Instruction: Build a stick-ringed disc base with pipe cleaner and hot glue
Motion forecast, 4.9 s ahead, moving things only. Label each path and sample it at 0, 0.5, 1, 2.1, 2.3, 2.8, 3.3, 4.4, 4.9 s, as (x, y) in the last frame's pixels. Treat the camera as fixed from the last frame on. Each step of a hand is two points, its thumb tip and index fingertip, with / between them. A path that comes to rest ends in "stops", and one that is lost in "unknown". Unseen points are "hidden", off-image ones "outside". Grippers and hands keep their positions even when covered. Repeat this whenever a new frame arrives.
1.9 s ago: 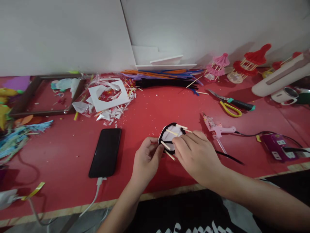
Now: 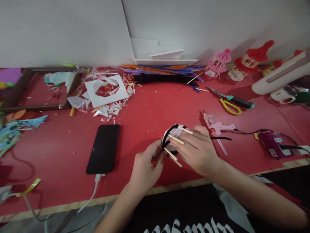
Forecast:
white disc with wooden sticks and black trim: (173, 137) (175, 136) (176, 137) (173, 140) (173, 140) (171, 140) (171, 142) (175, 139) (174, 144)
black pipe cleaner: (219, 138) (220, 141) (222, 144) (220, 153) (218, 153) (216, 157) (214, 154) hidden (217, 151)
left hand: (165, 152)/(168, 141) (168, 150)/(170, 140) (170, 153)/(172, 147) (166, 151)/(165, 146) (166, 151)/(167, 146) (163, 148)/(164, 145) (165, 148)/(165, 147) (167, 153)/(167, 148) (164, 152)/(161, 156)
right hand: (176, 142)/(170, 142) (179, 141)/(172, 140) (173, 143)/(170, 142) (174, 146)/(170, 146) (173, 145)/(170, 147) (173, 142)/(170, 144) (172, 143)/(168, 144) (174, 142)/(172, 143) (170, 148)/(171, 149)

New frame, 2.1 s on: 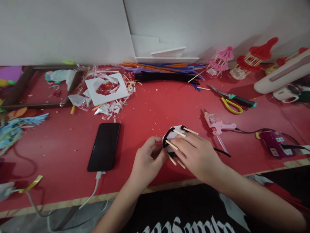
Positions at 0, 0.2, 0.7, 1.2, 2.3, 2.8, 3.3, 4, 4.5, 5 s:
white disc with wooden sticks and black trim: (173, 138) (173, 139) (171, 139) (172, 140) (175, 138) (175, 142) (176, 140) (177, 140) (177, 141) (175, 146)
black pipe cleaner: (221, 151) (219, 152) (217, 156) (215, 153) hidden (218, 150) (226, 145) (223, 157) (222, 159) (182, 151)
left hand: (167, 149)/(166, 145) (166, 149)/(167, 145) (164, 146)/(165, 144) (166, 147)/(165, 145) (168, 151)/(168, 147) (165, 150)/(162, 154) (167, 147)/(169, 147) (167, 148)/(170, 147) (166, 147)/(168, 149) (164, 145)/(164, 150)
right hand: (175, 144)/(170, 144) (173, 143)/(171, 146) (173, 141)/(171, 143) (172, 141)/(169, 143) (175, 140)/(172, 141) (171, 146)/(172, 147) (176, 142)/(174, 144) (175, 142)/(174, 146) (175, 144)/(174, 147) (196, 155)/(185, 159)

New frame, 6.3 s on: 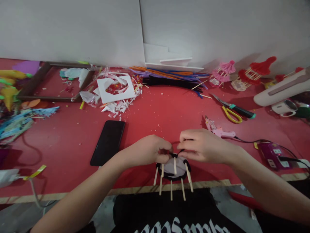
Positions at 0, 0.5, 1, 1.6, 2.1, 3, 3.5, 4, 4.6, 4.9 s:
white disc with wooden sticks and black trim: (174, 166) (170, 162) (172, 135) (173, 146) (177, 163) (177, 164) (177, 163) (177, 165) (182, 132) (180, 134)
black pipe cleaner: (180, 152) (181, 147) (198, 150) (199, 153) (204, 161) (204, 162) (204, 161) (205, 162) (204, 149) (203, 151)
left hand: (166, 158)/(166, 162) (171, 152)/(169, 153) (165, 119)/(164, 118) (160, 120)/(158, 127) (177, 149)/(177, 145) (175, 147)/(178, 144) (178, 144)/(178, 141) (182, 149)/(183, 142) (170, 125)/(167, 120) (171, 127)/(169, 120)
right hand: (180, 153)/(180, 151) (179, 151)/(176, 151) (183, 127)/(180, 129) (181, 134)/(179, 136) (177, 146)/(180, 149) (178, 148)/(181, 150) (179, 147)/(179, 149) (178, 149)/(180, 150) (193, 123)/(192, 125) (190, 125)/(189, 128)

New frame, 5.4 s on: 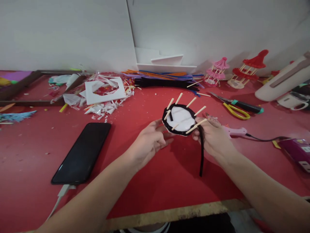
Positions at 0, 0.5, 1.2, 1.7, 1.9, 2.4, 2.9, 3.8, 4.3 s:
white disc with wooden sticks and black trim: (180, 120) (166, 120) (164, 120) (166, 119) (166, 120) (166, 120) (158, 117) (156, 115) (161, 116)
pink hot glue gun: (230, 131) (230, 131) (230, 131) (230, 131) (230, 131) (230, 131) (230, 131) (214, 128) hidden
black pipe cleaner: (202, 149) (198, 158) (195, 136) (193, 138) (192, 137) (193, 163) (191, 157) (190, 166) (186, 167)
left hand: (167, 142)/(167, 122) (182, 133)/(151, 115) (176, 131)/(152, 117) (179, 131)/(155, 115) (180, 132)/(155, 116) (179, 132)/(157, 118) (168, 125)/(155, 119) (160, 120)/(159, 123) (164, 122)/(164, 126)
right hand: (193, 119)/(197, 125) (184, 126)/(186, 135) (184, 133)/(180, 131) (184, 136)/(181, 135) (186, 135)/(183, 136) (199, 122)/(201, 125) (203, 112)/(206, 127) (207, 132)/(204, 128) unknown

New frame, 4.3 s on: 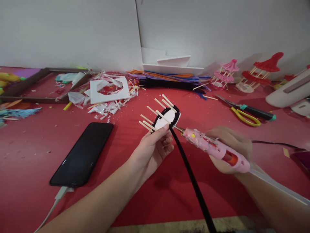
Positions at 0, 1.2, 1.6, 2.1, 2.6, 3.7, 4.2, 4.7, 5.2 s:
white disc with wooden sticks and black trim: (166, 119) (169, 121) (170, 121) (170, 122) (170, 122) (172, 126) (177, 129) (181, 133) (183, 134)
pink hot glue gun: hidden (216, 154) (224, 151) (225, 143) (226, 136) (204, 124) stops
black pipe cleaner: (192, 177) (187, 180) (186, 180) (185, 181) (187, 182) (196, 139) (201, 137) (208, 140) (207, 140)
left hand: (169, 126)/(168, 130) (171, 128)/(170, 134) (172, 128)/(170, 132) (174, 129)/(171, 134) (173, 129)/(170, 135) (181, 135)/(167, 127) (187, 142)/(169, 126) (190, 148)/(176, 126) (188, 148)/(179, 130)

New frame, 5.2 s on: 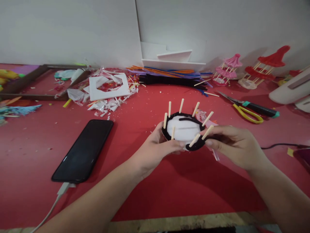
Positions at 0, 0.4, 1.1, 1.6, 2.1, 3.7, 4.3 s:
white disc with wooden sticks and black trim: (184, 131) (185, 125) (182, 126) (182, 127) (182, 127) (161, 122) (161, 122)
black pipe cleaner: (208, 137) (207, 135) (203, 141) (205, 145) (207, 144) (189, 124) (181, 128)
left hand: (189, 144)/(180, 127) (182, 142)/(163, 114) (193, 149)/(169, 113) (194, 153)/(170, 113) (193, 152)/(170, 113) (175, 132)/(153, 115) (176, 135)/(154, 115)
right hand: (203, 143)/(199, 136) (202, 139)/(201, 132) (197, 144)/(194, 140) (195, 147)/(193, 142) (195, 146)/(194, 143) (181, 88)/(181, 74) (183, 132)/(177, 127)

